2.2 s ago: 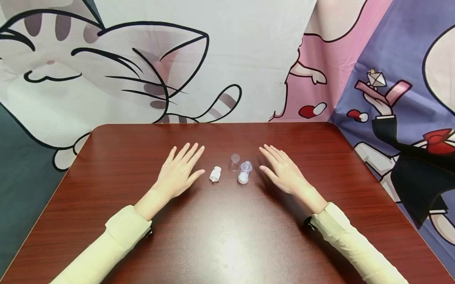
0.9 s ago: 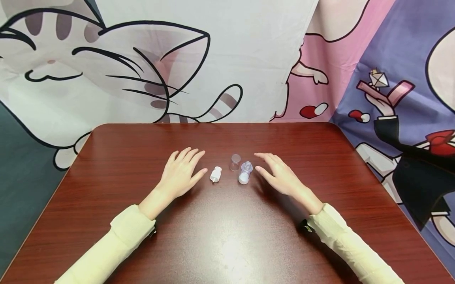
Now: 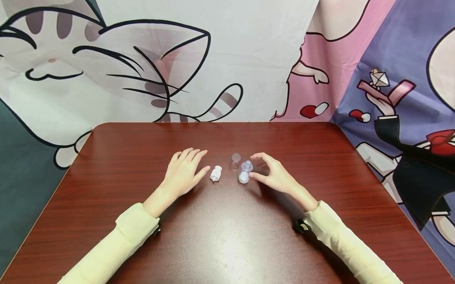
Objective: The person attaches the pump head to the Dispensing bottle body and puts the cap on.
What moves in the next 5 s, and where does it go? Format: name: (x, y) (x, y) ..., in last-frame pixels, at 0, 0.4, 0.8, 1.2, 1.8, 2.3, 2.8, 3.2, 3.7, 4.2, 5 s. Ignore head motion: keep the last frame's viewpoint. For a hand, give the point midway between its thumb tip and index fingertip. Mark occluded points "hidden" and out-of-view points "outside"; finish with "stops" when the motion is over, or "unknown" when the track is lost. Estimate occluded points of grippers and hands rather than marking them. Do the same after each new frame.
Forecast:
left hand: (207, 160) (208, 159) (208, 159) (209, 159) (209, 160) (210, 160) (212, 161) (214, 162) (217, 165) (218, 167) (220, 169)

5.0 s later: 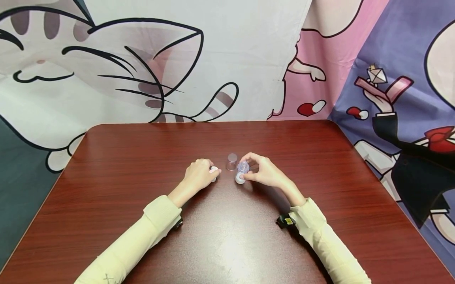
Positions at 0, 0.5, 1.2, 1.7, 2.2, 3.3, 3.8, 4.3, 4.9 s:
white pump head: (214, 173) (213, 173) (214, 172) (214, 172) (215, 171) (217, 171) (219, 168) (220, 167) (222, 166)
left hand: (216, 170) (215, 173) (213, 174) (214, 172) (215, 170) (219, 166) (223, 165) (225, 164) (226, 163)

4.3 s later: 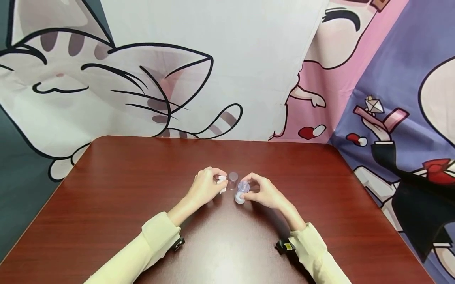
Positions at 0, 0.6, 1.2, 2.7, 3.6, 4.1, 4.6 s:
white pump head: (223, 183) (224, 182) (227, 180) (231, 174) (235, 174) (237, 174) (239, 176)
left hand: (227, 180) (228, 180) (230, 178) (235, 171) (239, 171) (241, 172) (243, 173)

